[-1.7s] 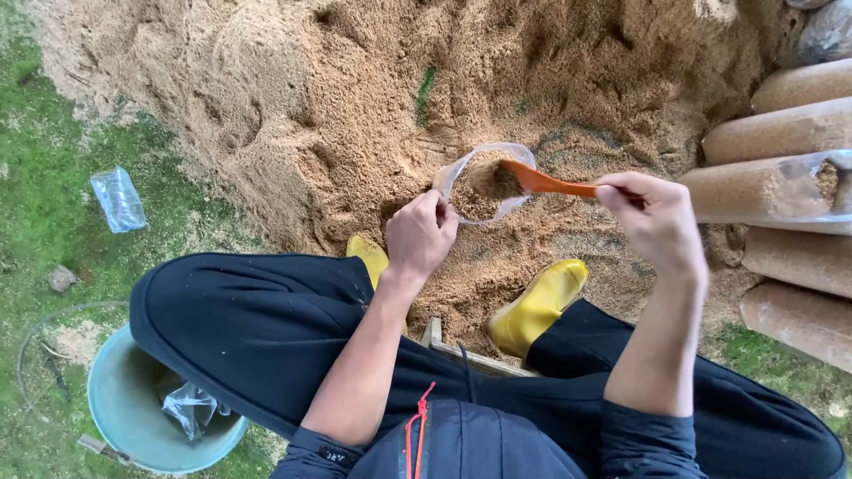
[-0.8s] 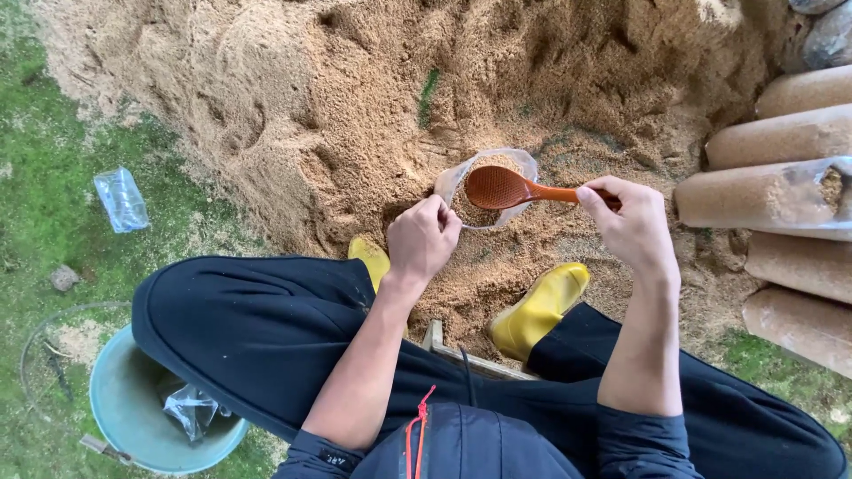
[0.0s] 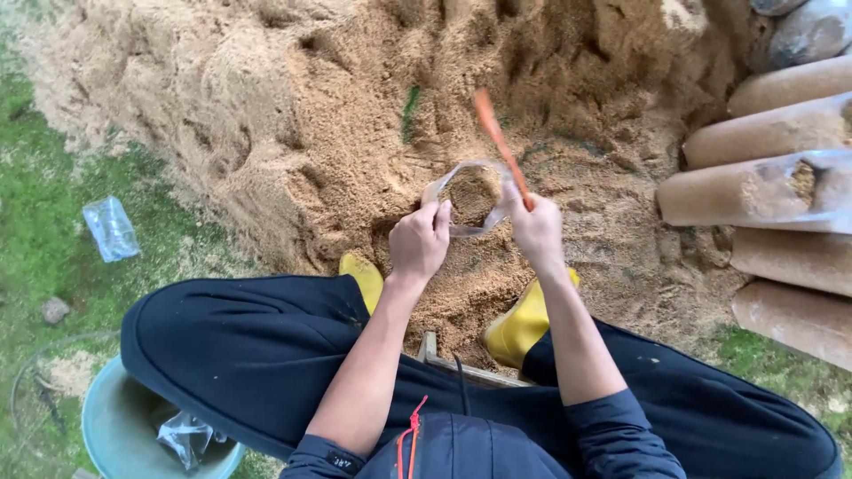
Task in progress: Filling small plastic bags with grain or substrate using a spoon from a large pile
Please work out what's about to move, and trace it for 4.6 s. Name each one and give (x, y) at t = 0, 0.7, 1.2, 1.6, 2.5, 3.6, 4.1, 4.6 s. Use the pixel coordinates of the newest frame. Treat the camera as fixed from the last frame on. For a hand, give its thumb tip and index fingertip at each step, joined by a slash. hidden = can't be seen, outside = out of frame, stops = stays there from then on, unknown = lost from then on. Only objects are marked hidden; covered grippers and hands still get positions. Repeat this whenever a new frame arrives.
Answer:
orange plastic spoon: (502, 144) (553, 134) (527, 234) (473, 266) (473, 257) (600, 170) (530, 280) (502, 295)
right hand: (499, 186)/(503, 222) (556, 179)/(553, 201) (547, 259)/(547, 255) (503, 270)/(500, 267) (502, 264)/(499, 259) (657, 188)/(644, 177) (559, 271)/(558, 272) (526, 284)/(522, 281)

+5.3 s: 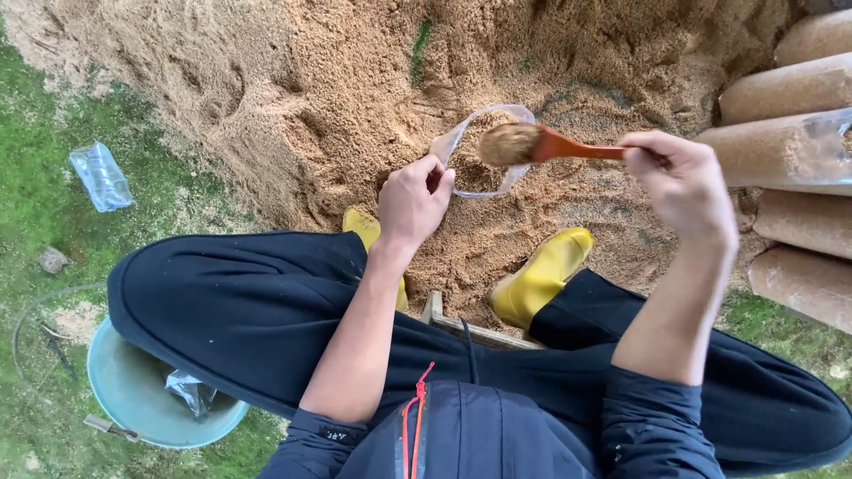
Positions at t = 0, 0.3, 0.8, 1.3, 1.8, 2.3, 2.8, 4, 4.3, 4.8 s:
orange plastic spoon: (556, 146) (585, 106) (507, 224) (491, 237) (559, 166) (612, 97) (501, 234) (564, 135) (558, 118) (490, 224)
right hand: (626, 154)/(616, 140) (647, 118)/(640, 113) (541, 224)/(539, 221) (529, 229)/(524, 227) (623, 176)/(606, 162) (649, 128)/(641, 118) (534, 227)/(532, 224) (633, 154)/(623, 137) (625, 136)/(616, 127) (522, 222)/(523, 220)

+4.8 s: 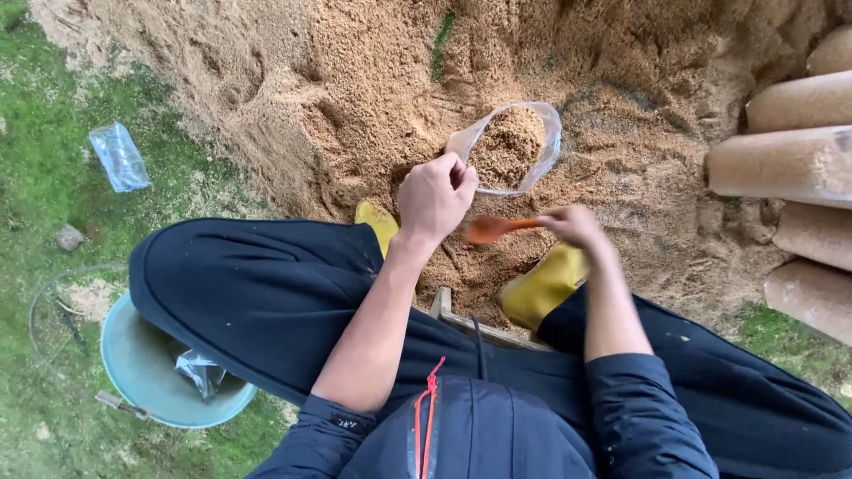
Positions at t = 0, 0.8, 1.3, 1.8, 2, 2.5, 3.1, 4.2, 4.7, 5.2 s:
orange plastic spoon: (506, 226) (565, 195) (603, 121) (650, 98) (632, 86) (596, 120) (602, 134) (571, 114) (560, 128) (540, 121)
clear plastic bag filled with sawdust: (507, 148) (509, 148) (507, 157) (509, 154) (506, 154) (510, 159) (521, 166) (520, 161) (510, 165) (512, 160)
left hand: (475, 171)/(461, 189) (465, 170)/(461, 185) (466, 176)/(461, 187) (478, 173)/(462, 192) (477, 171)/(463, 187) (469, 166)/(464, 195) (476, 177)/(462, 208) (492, 181)/(475, 199) (482, 179)/(463, 196) (479, 167)/(473, 185)
right hand: (540, 226)/(540, 225) (628, 196)/(615, 185) (664, 142)/(663, 131) (615, 140)/(612, 138) (592, 137)/(604, 135) (560, 152)/(551, 171) (578, 158)/(584, 185) (569, 162)/(571, 170) (560, 162)/(567, 177) (563, 166)/(575, 176)

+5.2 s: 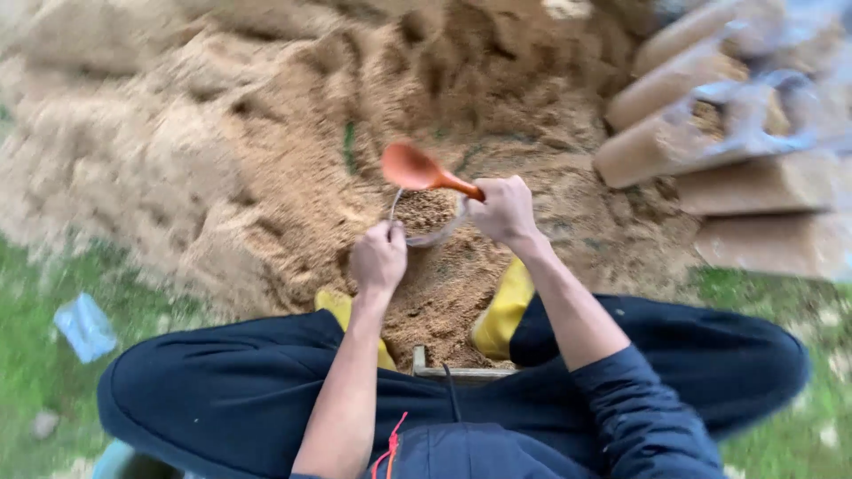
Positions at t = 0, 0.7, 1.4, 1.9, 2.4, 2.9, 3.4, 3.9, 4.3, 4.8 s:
orange plastic spoon: (434, 177) (694, 177) (825, 188) (816, 192) (840, 175) (792, 148) (394, 97) (23, 360) (190, 448) (221, 450)
clear plastic bag filled with sawdust: (427, 213) (661, 225) (772, 194) (769, 201) (781, 212) (672, 165) stops
left hand: (400, 226)/(403, 242) (606, 208)/(588, 222) (736, 173)/(703, 186) (757, 192)/(700, 194) (747, 197)/(693, 204) (648, 184)/(602, 195) (422, 166)/(417, 135) (44, 396)/(92, 361) (216, 465)/(213, 463) (274, 450)/(268, 447)
right hand: (466, 203)/(479, 208) (712, 228)/(707, 236) (792, 223)/(779, 231) (786, 217)/(780, 229) (813, 195)/(819, 227) (777, 174)/(774, 203) (445, 140)/(436, 139) (84, 335)/(91, 356) (206, 447)/(227, 422) (236, 442)/(253, 421)

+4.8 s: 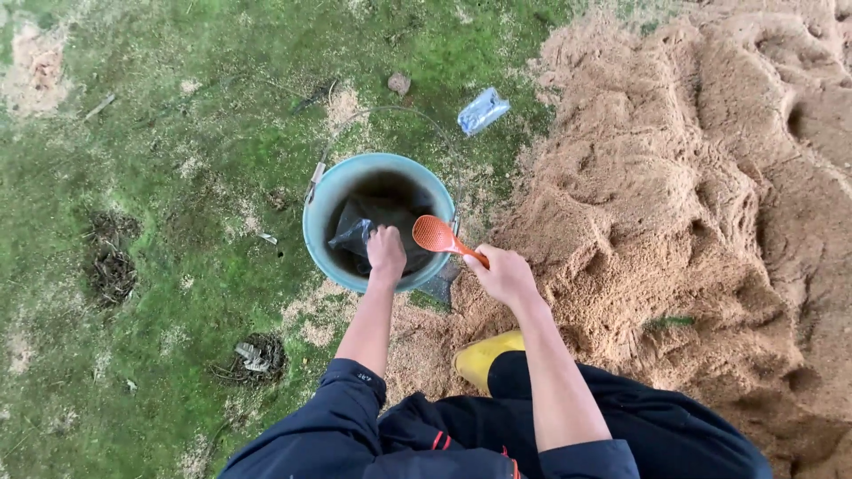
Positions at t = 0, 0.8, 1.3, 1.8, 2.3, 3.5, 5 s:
orange plastic spoon: (450, 242) (653, 213) outside (762, 473) (758, 467) outside (644, 378)
clear plastic bag: (357, 230) (615, 281) hidden outside outside outside outside
left hand: (392, 247)/(393, 239) (650, 231)/(650, 235) outside (837, 389)/(838, 406) (747, 357)/(753, 352) (706, 396)/(693, 403) (781, 336)/(744, 331)
right hand: (466, 262)/(477, 270) (654, 278)/(652, 267) outside (721, 474)/(722, 471) (719, 472)/(719, 475) outside (648, 406)/(636, 400)

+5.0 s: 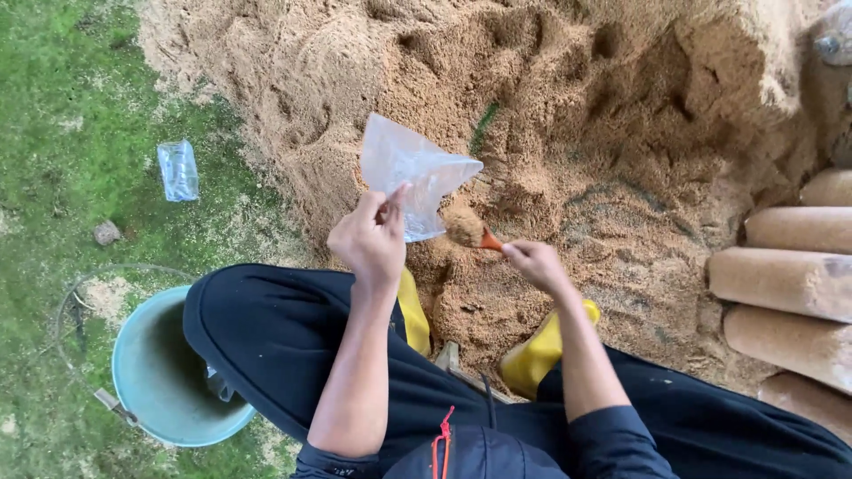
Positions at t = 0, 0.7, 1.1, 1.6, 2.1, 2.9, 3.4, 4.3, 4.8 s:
orange plastic spoon: (483, 237) (506, 227) (512, 196) (480, 253) (508, 224) (548, 178) (470, 249) (507, 223) (527, 216)
clear plastic bag: (413, 173) (430, 206) (429, 207) (429, 201) (428, 196) (439, 205) (435, 204) (457, 226) (438, 202)
left hand: (408, 182)/(393, 207) (471, 217)/(457, 229) (426, 189)/(424, 218) (428, 188)/(409, 215) (416, 184)/(407, 211) (413, 192)/(418, 216) (408, 189)/(412, 216) (446, 203)/(444, 225) (409, 192)/(417, 217)
right hand: (504, 253)/(500, 254) (516, 242)/(518, 236) (539, 226)/(530, 211) (489, 270)/(480, 260) (533, 240)/(533, 237) (571, 202)/(564, 198) (482, 269)/(478, 261) (543, 244)/(533, 232) (538, 237)/(537, 237)

